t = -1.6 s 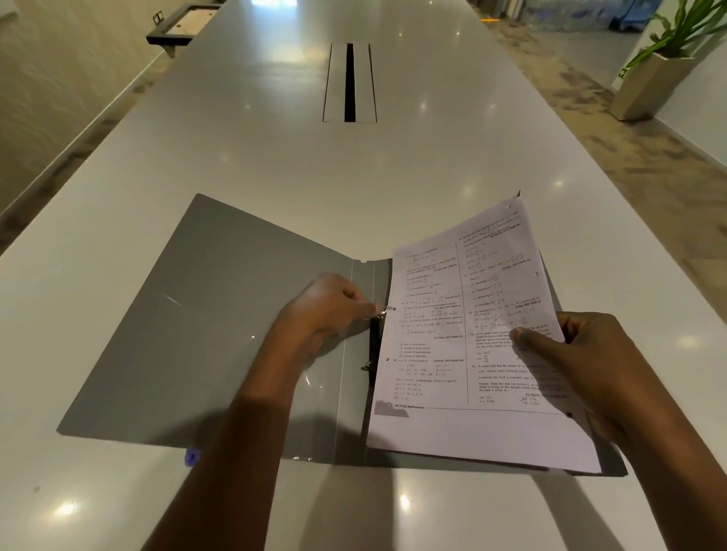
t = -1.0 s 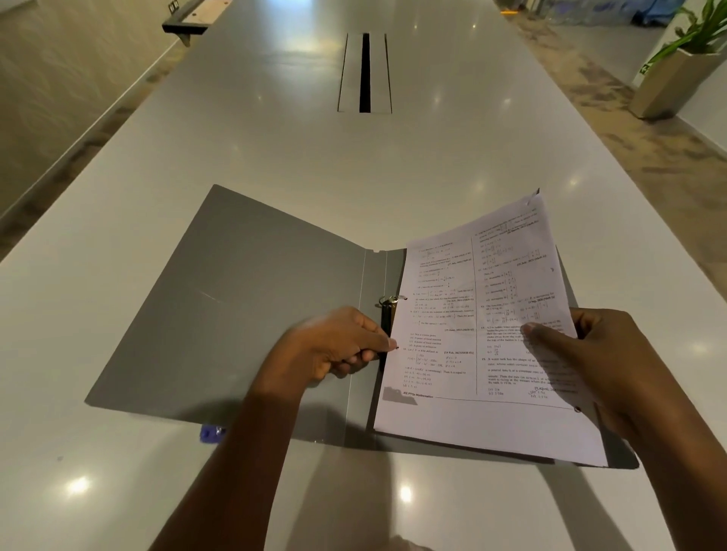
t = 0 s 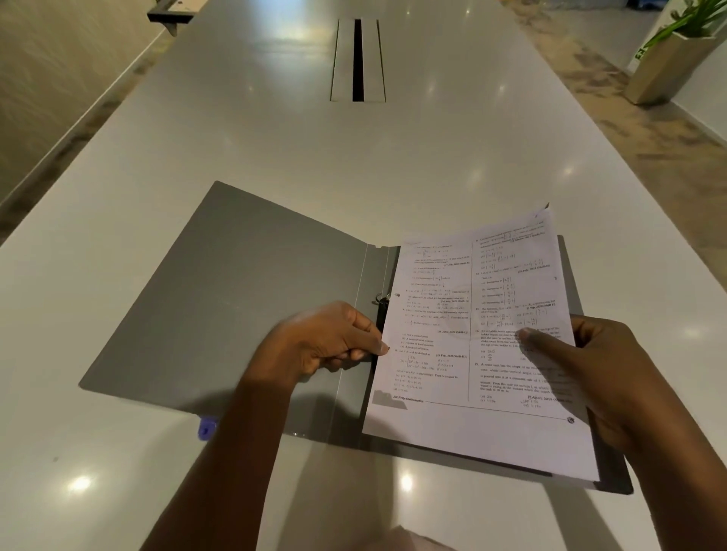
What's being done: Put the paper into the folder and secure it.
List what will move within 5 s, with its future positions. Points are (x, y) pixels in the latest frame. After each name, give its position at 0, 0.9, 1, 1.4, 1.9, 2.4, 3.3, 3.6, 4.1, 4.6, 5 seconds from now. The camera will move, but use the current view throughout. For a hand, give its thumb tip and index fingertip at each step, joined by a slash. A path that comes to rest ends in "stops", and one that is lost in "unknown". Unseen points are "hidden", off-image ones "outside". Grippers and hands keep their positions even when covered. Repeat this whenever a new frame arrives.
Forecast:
grey ring binder folder: (350, 343) (359, 348) (358, 347) (358, 345) (349, 341) (350, 344) (362, 347) (366, 346) stops
stack of printed papers: (477, 341) (495, 347) (494, 349) (491, 356) (481, 364) (475, 361) (480, 318) stops
left hand: (381, 351)/(382, 358) (400, 361)/(391, 365) (396, 361)/(388, 358) (403, 315)/(402, 284) (409, 330)/(409, 295) (404, 329)/(404, 295) (403, 310)/(396, 288) (382, 298)/(387, 291) (384, 294)/(387, 289) (385, 292)/(385, 298) (392, 292)/(389, 296)
right hand: (522, 335)/(515, 326) (542, 338)/(532, 328) (538, 341)/(530, 330) (534, 353)/(526, 345) (521, 364)/(515, 358) (527, 355)/(527, 356) (496, 286)/(500, 274) (406, 288)/(405, 279) (414, 294)/(409, 291) (407, 286)/(404, 289) (404, 289)/(400, 285)

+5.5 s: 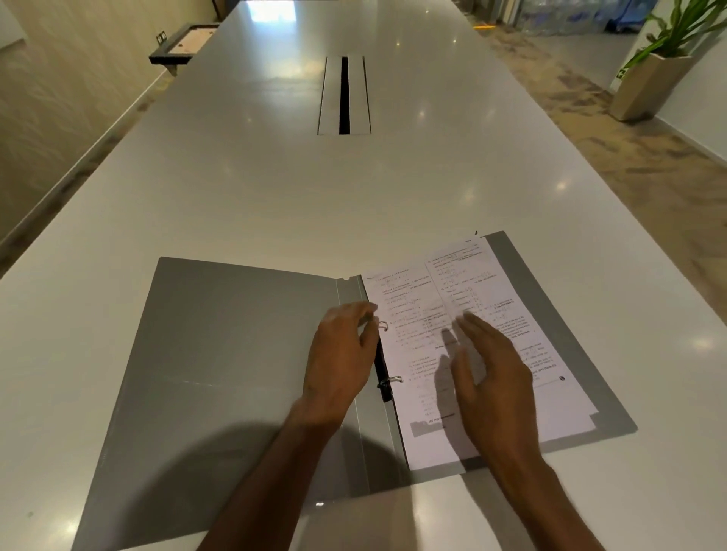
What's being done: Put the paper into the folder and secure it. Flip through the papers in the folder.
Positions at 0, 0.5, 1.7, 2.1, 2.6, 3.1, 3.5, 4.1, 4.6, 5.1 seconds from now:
stack of printed papers: (466, 347) (463, 363) (423, 365) (412, 372) (412, 373) (418, 370) (415, 371) (405, 373) (404, 374) (413, 372)
left hand: (379, 319)/(377, 306) (403, 326)/(395, 310) (328, 296)/(334, 310) (311, 317)/(313, 318) (311, 318)/(314, 317) (313, 318)/(314, 313) (286, 297)/(307, 310) (312, 318)/(310, 304) stops
right hand: (452, 347)/(461, 321) (492, 444)/(555, 416) (368, 487)/(376, 400) (482, 439)/(549, 417) (470, 436)/(535, 407) (521, 399)/(606, 362) (332, 495)/(320, 423) (489, 422)/(546, 394) (482, 435)/(545, 425) (417, 442)/(457, 381)

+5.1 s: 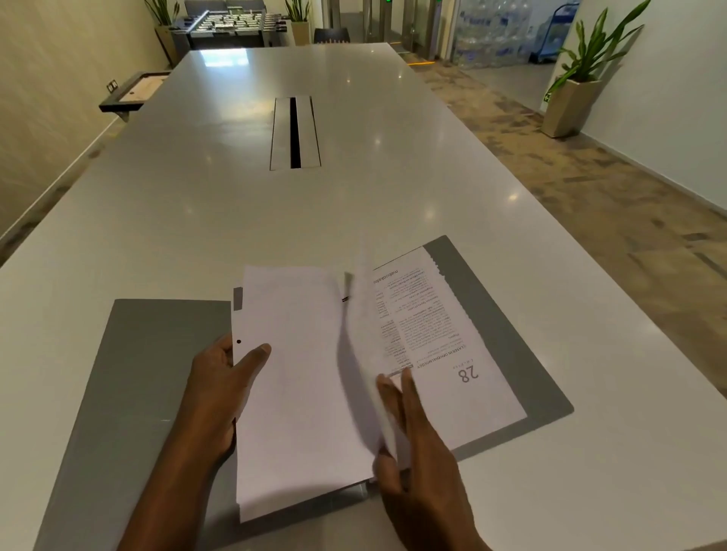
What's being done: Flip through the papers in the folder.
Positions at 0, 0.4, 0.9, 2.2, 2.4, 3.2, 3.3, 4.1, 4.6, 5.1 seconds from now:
stack of printed papers: (361, 381) (358, 379) (358, 384) (308, 389) (302, 389) (374, 360) (400, 367) (425, 359) (419, 362) (419, 362)
left hand: (265, 345)/(263, 332) (261, 335)/(265, 332) (264, 343)/(261, 334) (253, 332)/(261, 335) (253, 329)/(260, 333) (306, 275)/(338, 293) (317, 276)/(345, 293) (320, 341)/(322, 332) (325, 352)/(322, 339) (311, 378)/(289, 330)
right hand: (371, 447)/(395, 381) (311, 498)/(302, 432) (428, 433)/(484, 401) (322, 468)/(302, 413) (276, 527)/(268, 456) (415, 292)/(391, 292) (434, 281)/(401, 295) (459, 334)/(452, 322) (469, 338)/(478, 317) (477, 330)/(490, 310)

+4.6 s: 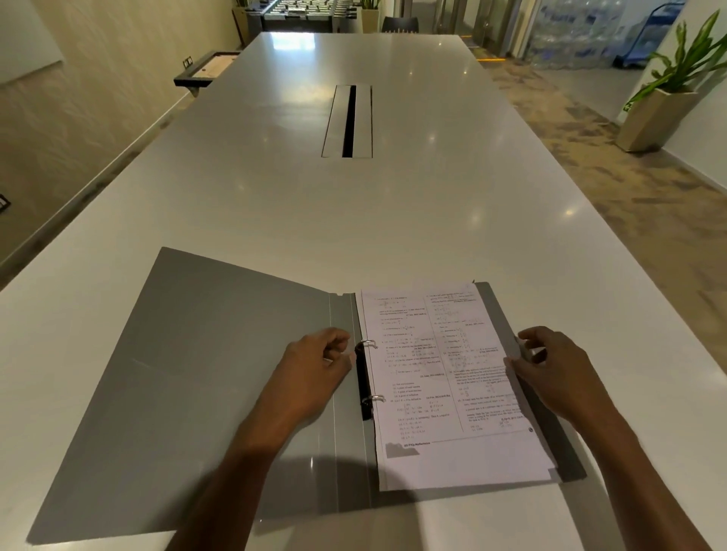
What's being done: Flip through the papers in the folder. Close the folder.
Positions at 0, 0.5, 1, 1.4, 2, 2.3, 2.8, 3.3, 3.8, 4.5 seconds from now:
grey ring binder folder: (335, 389) (335, 389) (335, 389) (335, 389) (335, 389) (335, 389) (335, 389) (335, 389) (327, 391) (320, 367)
left hand: (351, 349)/(350, 335) (334, 374)/(319, 321) (378, 420)/(361, 310) (370, 419)/(370, 311) (393, 409)/(387, 299) (394, 412)/(385, 309) (395, 408)/(376, 305) (371, 356)/(338, 282) (140, 320)/(137, 293) (307, 240)/(316, 216)
right hand: (505, 360)/(518, 339) (516, 354)/(533, 334) (396, 384)/(400, 353) (377, 377)/(378, 354) (375, 370)/(381, 358) (383, 371)/(388, 357) (410, 376)/(418, 356) (495, 390)/(527, 367) (535, 387)/(531, 362) (470, 368)/(458, 351)

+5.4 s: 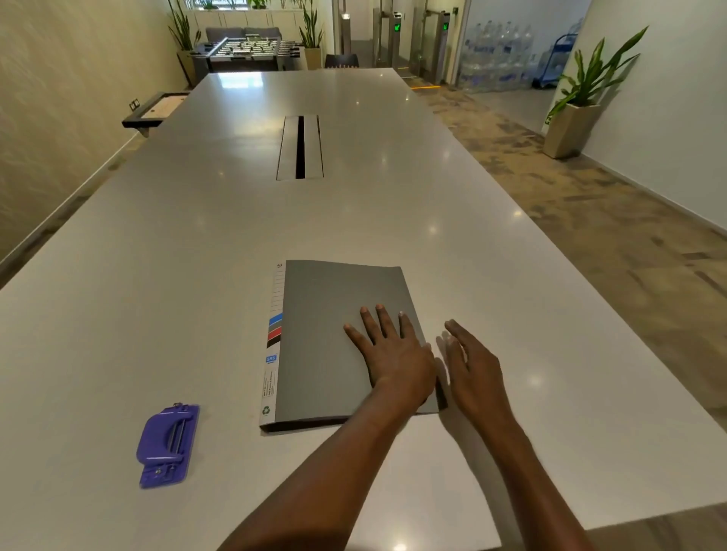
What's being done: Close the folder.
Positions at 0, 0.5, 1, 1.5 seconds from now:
grey ring binder folder: (346, 344) (347, 335) (350, 339) (329, 303)
left hand: (426, 343)/(398, 309) (358, 356)/(355, 302) (348, 409)/(330, 349) (324, 336)/(313, 291)
right hand: (452, 341)/(448, 324) (361, 354)/(365, 319) (330, 391)/(351, 336) (321, 357)/(333, 316)

